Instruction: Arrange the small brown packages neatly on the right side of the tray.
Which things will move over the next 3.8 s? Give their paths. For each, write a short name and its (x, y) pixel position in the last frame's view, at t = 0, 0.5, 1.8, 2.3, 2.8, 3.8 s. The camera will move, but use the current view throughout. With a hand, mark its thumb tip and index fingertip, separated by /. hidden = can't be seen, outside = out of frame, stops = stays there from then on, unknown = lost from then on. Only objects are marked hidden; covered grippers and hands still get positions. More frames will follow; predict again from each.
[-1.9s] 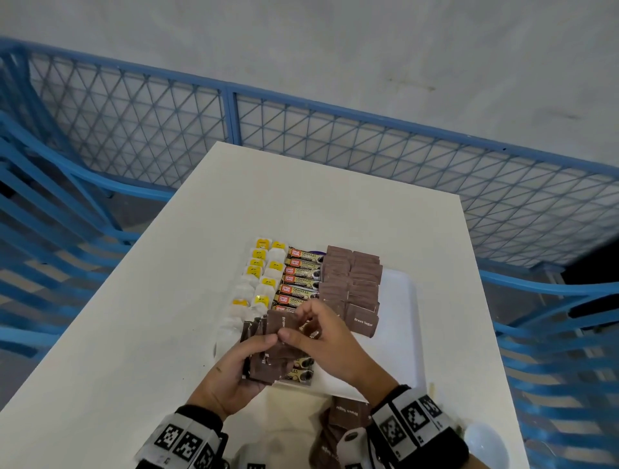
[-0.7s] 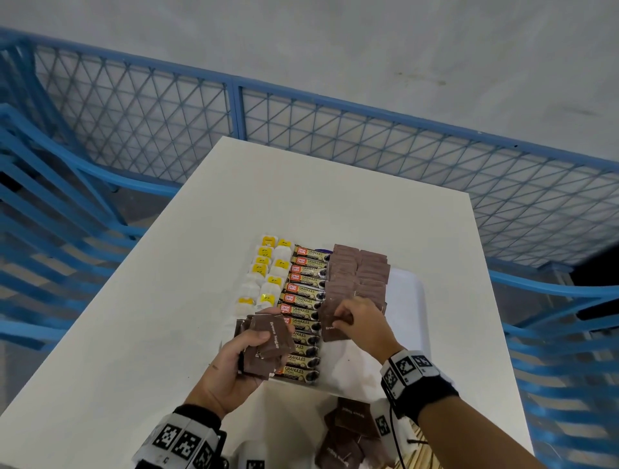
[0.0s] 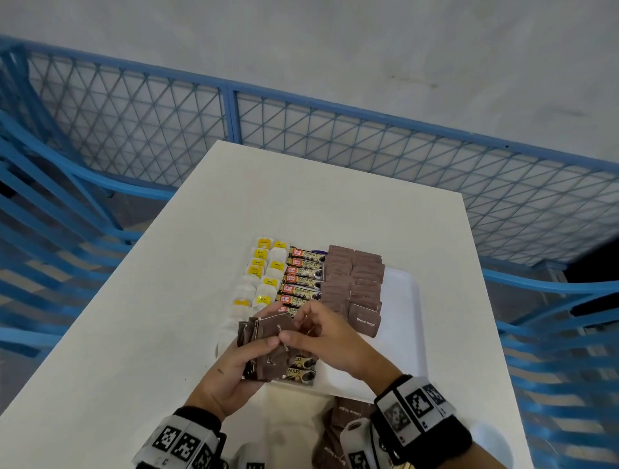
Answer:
brown sugar packet: (277, 328) (302, 331) (362, 321) (365, 326) (365, 326) hidden
brown sugar packet: hidden hidden hidden (286, 348) (306, 342) (366, 327)
left hand: (283, 348)/(288, 305) (288, 355)/(301, 336) (283, 350)/(292, 309) (287, 341)/(298, 318) (279, 353)/(293, 332) (272, 347)/(287, 323)
right hand: (279, 334)/(293, 325) (304, 328)/(307, 323) (360, 317)/(366, 311) (287, 350)/(288, 318) (310, 346)/(306, 333) (367, 333)/(379, 316)

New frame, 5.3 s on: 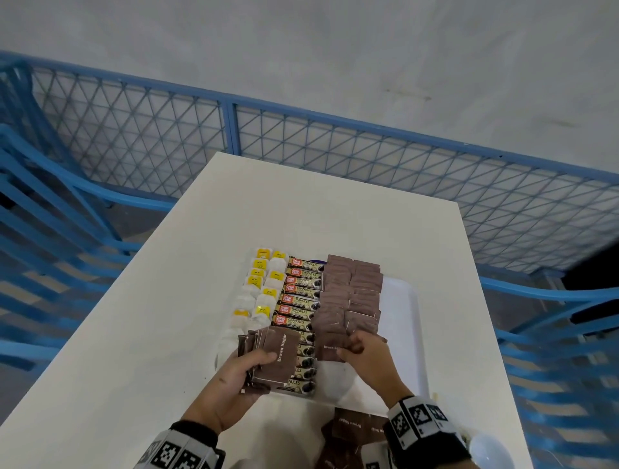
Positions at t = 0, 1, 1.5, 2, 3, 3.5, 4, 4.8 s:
brown sugar packet: hidden (306, 354) (370, 344) (363, 337) hidden hidden hidden hidden
brown sugar packet: hidden hidden hidden hidden (309, 362) (368, 354) (365, 344) (359, 353)
left hand: (277, 361)/(287, 342) (283, 363)/(292, 337) (280, 362)/(293, 337) (282, 362)/(291, 337) (292, 366)/(297, 348) (289, 361)/(297, 344) (291, 363)/(294, 345) (289, 370)/(296, 356)
right hand: (337, 351)/(345, 349) (315, 354)/(314, 349) (378, 351)/(382, 354) (373, 341)/(383, 335) (319, 360)/(320, 355) (374, 361)/(385, 359) (367, 349)/(377, 349) (363, 327)/(367, 308)

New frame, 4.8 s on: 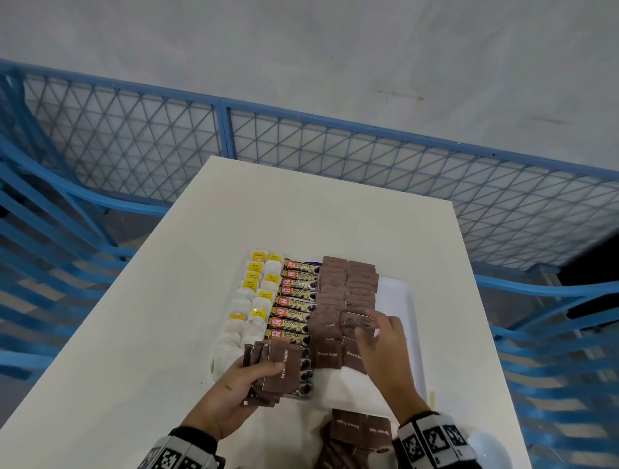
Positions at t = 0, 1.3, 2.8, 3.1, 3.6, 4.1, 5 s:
brown sugar packet: hidden hidden (330, 353) (324, 363) stops
brown sugar packet: hidden hidden hidden hidden hidden (295, 359) (357, 366)
left hand: (284, 373)/(292, 358) (277, 367)/(293, 353) (275, 363)/(288, 344) (276, 364)/(287, 346) (279, 361)/(286, 345) (277, 359)/(287, 347) (285, 370)/(292, 352)
right hand: (358, 328)/(362, 308) (360, 362)/(373, 361) (337, 358)/(338, 346) (325, 362)/(330, 355) (317, 343)/(327, 345) (304, 364)/(309, 360) (358, 364)/(363, 350)

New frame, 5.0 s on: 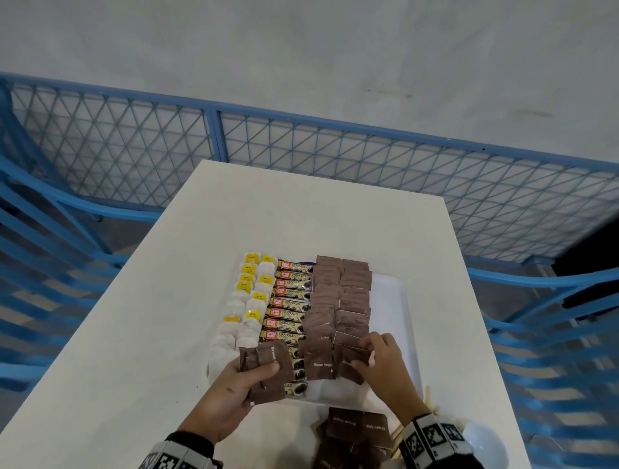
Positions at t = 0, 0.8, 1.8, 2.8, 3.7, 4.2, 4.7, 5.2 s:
stack of brown sugar packets: (266, 370) (270, 376) (269, 369) (276, 371) (270, 362) (303, 356) (327, 367) (323, 368)
brown sugar packet: hidden (317, 345) (320, 376) (320, 376) (320, 376) (320, 376) hidden hidden
brown sugar packet: hidden hidden (293, 362) (352, 372) (351, 378) hidden hidden hidden
brown sugar packet: hidden hidden hidden hidden (337, 346) (359, 363) (353, 367) (354, 367)
left hand: (280, 370)/(287, 352) (274, 372)/(288, 355) (283, 363)/(290, 348) (288, 372)/(291, 353) (274, 345)/(290, 346) (304, 363)/(311, 355) (329, 369)/(328, 356) (351, 430)/(348, 406)
right hand: (354, 362)/(359, 348) (326, 351)/(328, 349) (305, 341)/(307, 352) (355, 363)/(359, 358) (340, 351)/(341, 350) (366, 363)/(370, 360) (352, 362)/(363, 353) (358, 400)/(357, 394)

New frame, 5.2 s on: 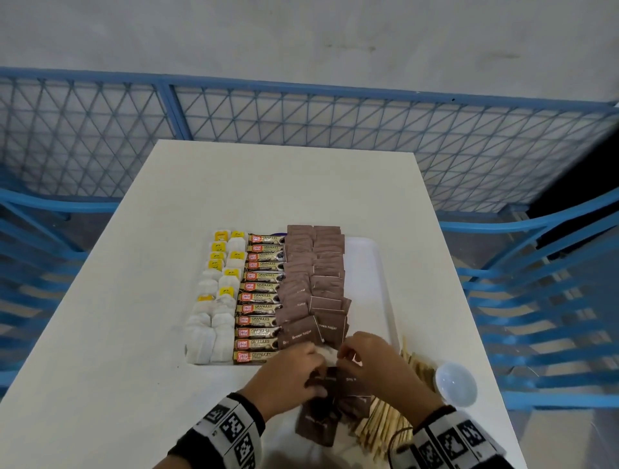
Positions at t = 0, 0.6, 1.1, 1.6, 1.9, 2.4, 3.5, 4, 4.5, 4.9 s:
loose pile of brown sugar packets: (333, 401) (331, 407) (339, 396) (311, 399) (274, 395) (289, 365) (247, 374) (263, 368) (238, 355) (227, 344)
brown sugar packet: hidden hidden hidden hidden (313, 418) (313, 418) (306, 368) (288, 364) (264, 342) (256, 327)
left hand: (330, 384)/(327, 364) (319, 442)/(326, 371) (318, 405)/(318, 376) (300, 405)/(293, 405) (272, 387)/(282, 374) (271, 362)/(271, 336) (246, 373)/(253, 357) (274, 364)/(287, 349) (251, 336)/(262, 327) (242, 346)/(257, 326)
right hand: (335, 356)/(334, 351) (340, 411)/(333, 369) (354, 376)/(348, 375) (360, 362)/(348, 348) (337, 351)/(334, 330) (298, 357)/(301, 351) (302, 371)/(308, 371) (276, 373)/(292, 366) (259, 348)/(258, 340) (259, 335)/(266, 329)

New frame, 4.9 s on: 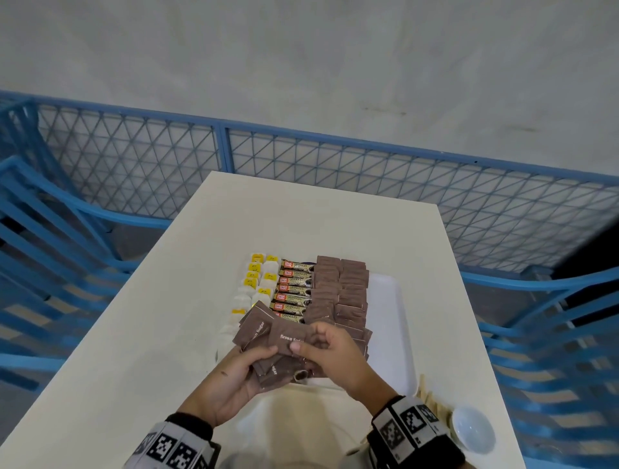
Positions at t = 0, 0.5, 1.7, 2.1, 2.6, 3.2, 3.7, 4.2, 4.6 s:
loose pile of brown sugar packets: (268, 346) (235, 344) (255, 344) (250, 342) (251, 342) (254, 342) (263, 351) (263, 348) (259, 347)
brown sugar packet: (290, 337) (352, 344) hidden hidden hidden hidden hidden hidden hidden
brown sugar packet: hidden hidden (273, 351) (294, 347) (326, 366) (319, 371) stops
brown sugar packet: hidden hidden (249, 332) (248, 328) (247, 330) (252, 331) (265, 336) (321, 337) (353, 376)
left hand: (279, 352)/(291, 337) (251, 351)/(256, 332) (275, 355)/(282, 335) (259, 333)/(275, 326) (259, 337)/(271, 332) (262, 339)/(273, 334) (284, 346)/(286, 332) (271, 349)/(276, 334) (267, 346)/(273, 333)
right hand: (291, 346)/(298, 341) (360, 354)/(363, 350) (277, 358)/(287, 340) (301, 349)/(304, 343) (329, 366)/(344, 374) (327, 361)/(331, 358) (275, 341)/(288, 327) (329, 340)/(328, 334) (359, 379)/(368, 379)

